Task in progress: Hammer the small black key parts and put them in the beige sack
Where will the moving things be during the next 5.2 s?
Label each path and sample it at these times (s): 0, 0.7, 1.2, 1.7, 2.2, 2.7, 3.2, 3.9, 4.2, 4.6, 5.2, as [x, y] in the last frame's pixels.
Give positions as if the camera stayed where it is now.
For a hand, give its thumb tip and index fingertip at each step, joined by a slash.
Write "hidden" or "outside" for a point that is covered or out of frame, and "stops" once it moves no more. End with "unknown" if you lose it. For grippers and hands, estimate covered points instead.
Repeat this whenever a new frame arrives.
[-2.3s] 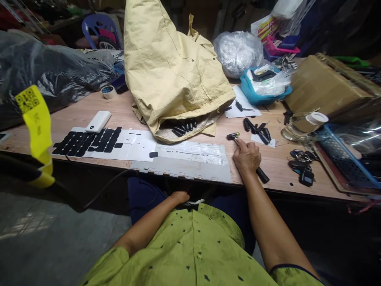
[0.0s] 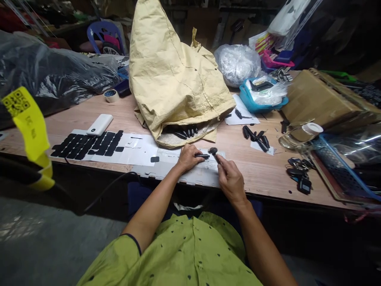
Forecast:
small hammer with black grip: [223, 168] [219, 170] [248, 167] [246, 168] [246, 167] [245, 166] [244, 166] [244, 167] [244, 167] [231, 167] [220, 168]
small black key part: hidden hidden hidden hidden hidden hidden [175, 134] [200, 156] [199, 155] [201, 156] [203, 156]
left hand: [204, 159]/[203, 156] [204, 158]/[204, 156] [204, 158]/[203, 157] [205, 163]/[206, 163] [191, 197]/[193, 194] [211, 211]/[212, 209] [180, 140]/[180, 136] [201, 160]/[202, 154] [200, 158]/[200, 154] [201, 158]/[202, 156] [203, 159]/[203, 157]
right hand: [220, 165]/[215, 155] [216, 166]/[210, 156] [239, 157]/[235, 149] [238, 157]/[235, 151] [238, 158]/[236, 150] [238, 158]/[235, 150] [236, 158]/[234, 150] [236, 158]/[234, 150] [236, 157]/[234, 150] [228, 161]/[222, 151] [215, 167]/[209, 156]

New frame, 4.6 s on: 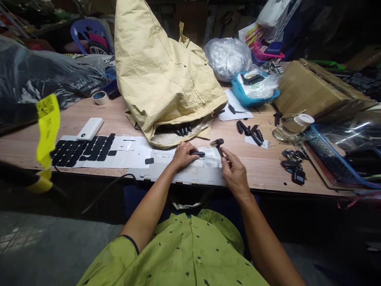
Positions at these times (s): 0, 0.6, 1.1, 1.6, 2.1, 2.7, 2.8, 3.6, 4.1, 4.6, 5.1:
small hammer with black grip: [228, 162] [217, 165] [238, 161] [240, 158] [241, 157] [241, 158] [240, 158] [239, 157] [239, 157] [216, 166] [219, 167]
small black key part: hidden hidden hidden hidden hidden hidden [177, 131] [197, 154] stops
left hand: [198, 156]/[198, 153] [200, 156]/[200, 154] [200, 155]/[200, 154] [199, 153]/[197, 157] [192, 197]/[193, 194] [185, 141]/[190, 139] [175, 133]/[183, 129] [198, 157]/[201, 154] stops
right hand: [224, 157]/[218, 148] [212, 163]/[205, 153] [230, 151]/[226, 144] [232, 148]/[229, 142] [232, 148]/[229, 142] [231, 149]/[229, 142] [230, 149]/[228, 142] [231, 149]/[228, 141] [232, 148]/[227, 141] [211, 162]/[204, 153] [214, 163]/[207, 154]

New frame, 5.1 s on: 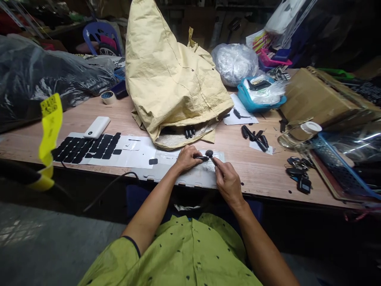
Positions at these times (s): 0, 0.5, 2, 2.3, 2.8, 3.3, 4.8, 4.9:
small hammer with black grip: [221, 171] [244, 165] [244, 163] [243, 163] [242, 163] [242, 163] [215, 170] [220, 168]
small black key part: [186, 133] [186, 133] [186, 133] [183, 132] [179, 133] [200, 157] [198, 156] [203, 157]
left hand: [202, 160]/[202, 158] [201, 160]/[202, 158] [205, 209]/[209, 208] [183, 132]/[185, 133] [178, 137]/[179, 133] [198, 160]/[199, 155] stops
right hand: [216, 167]/[210, 158] [234, 154]/[230, 148] [234, 154]/[232, 147] [233, 154]/[230, 147] [233, 155]/[230, 147] [233, 154]/[230, 147] [210, 165]/[204, 157] [213, 164]/[208, 155]

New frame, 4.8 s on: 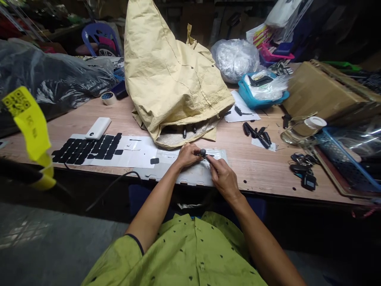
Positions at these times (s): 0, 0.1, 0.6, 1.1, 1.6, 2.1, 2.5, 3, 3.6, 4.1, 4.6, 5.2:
small hammer with black grip: [217, 168] [223, 166] [239, 163] [246, 161] [242, 160] [243, 160] [243, 160] [242, 160] [242, 161] [244, 161] [220, 166] [223, 169]
small black key part: [200, 154] [205, 155] [205, 155] [205, 152] [205, 188] hidden hidden hidden hidden hidden hidden hidden
small black key part: [185, 132] [185, 132] [185, 132] [185, 132] [185, 132] [185, 132] [185, 132] [180, 130] [202, 154] stops
left hand: [202, 157]/[202, 156] [202, 158]/[204, 155] [202, 158]/[203, 155] [200, 149]/[198, 157] [203, 176]/[199, 189] [188, 190]/[189, 193] [208, 202]/[208, 204] [182, 134]/[180, 134] [199, 157]/[199, 154] [201, 157]/[201, 155] [203, 158]/[205, 155] [204, 158]/[204, 155]
right hand: [212, 163]/[206, 155] [215, 162]/[209, 153] [231, 154]/[228, 146] [235, 151]/[233, 146] [233, 151]/[232, 146] [233, 151]/[232, 146] [234, 151]/[232, 146] [233, 151]/[232, 146] [234, 151]/[233, 146] [235, 151]/[233, 146] [214, 163]/[208, 153] [218, 165]/[212, 155]

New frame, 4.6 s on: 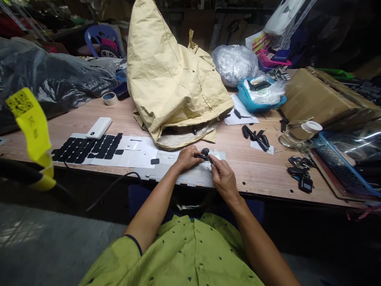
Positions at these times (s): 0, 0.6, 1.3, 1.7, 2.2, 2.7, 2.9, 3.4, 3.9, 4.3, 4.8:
small hammer with black grip: [218, 168] [221, 171] [244, 162] [243, 161] [242, 161] [242, 161] [241, 162] [242, 161] [243, 161] [221, 170] [219, 172]
small black key part: [201, 156] [203, 158] [205, 153] [212, 202] hidden hidden hidden hidden hidden hidden hidden
small black key part: [194, 130] [194, 130] [194, 130] [194, 130] [194, 130] [194, 130] [191, 130] [200, 151] [203, 158] stops
left hand: [202, 160]/[204, 157] [203, 160]/[203, 157] [201, 154]/[200, 157] [207, 202]/[207, 196] [187, 197]/[187, 193] [207, 165]/[206, 168] [194, 130]/[191, 134] [196, 154]/[195, 151] [200, 161]/[200, 158] [201, 161]/[202, 158] [202, 160]/[203, 159]
right hand: [213, 165]/[207, 155] [217, 167]/[211, 157] [235, 151]/[233, 147] [234, 152]/[232, 147] [234, 152]/[232, 147] [234, 152]/[231, 148] [233, 152]/[231, 147] [233, 152]/[232, 147] [234, 152]/[231, 146] [216, 165]/[210, 156] [213, 168]/[206, 159]

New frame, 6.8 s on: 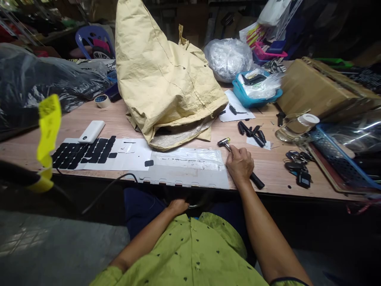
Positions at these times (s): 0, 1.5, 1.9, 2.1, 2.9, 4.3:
small hammer with black grip: [240, 161] [237, 161] [239, 161] [240, 162] [215, 169] [240, 158]
small black key part: hidden [198, 156] [197, 155] [199, 156] [198, 156] [201, 168]
left hand: [190, 201]/[193, 197] [198, 157]/[198, 156] [197, 159]/[197, 155] [198, 159]/[199, 155] [201, 158]/[201, 158] [201, 174]/[201, 168]
right hand: [231, 153]/[228, 147] [229, 154]/[227, 147] [230, 153]/[227, 147] [230, 153]/[227, 146] [210, 166]/[203, 157] [231, 149]/[229, 143]

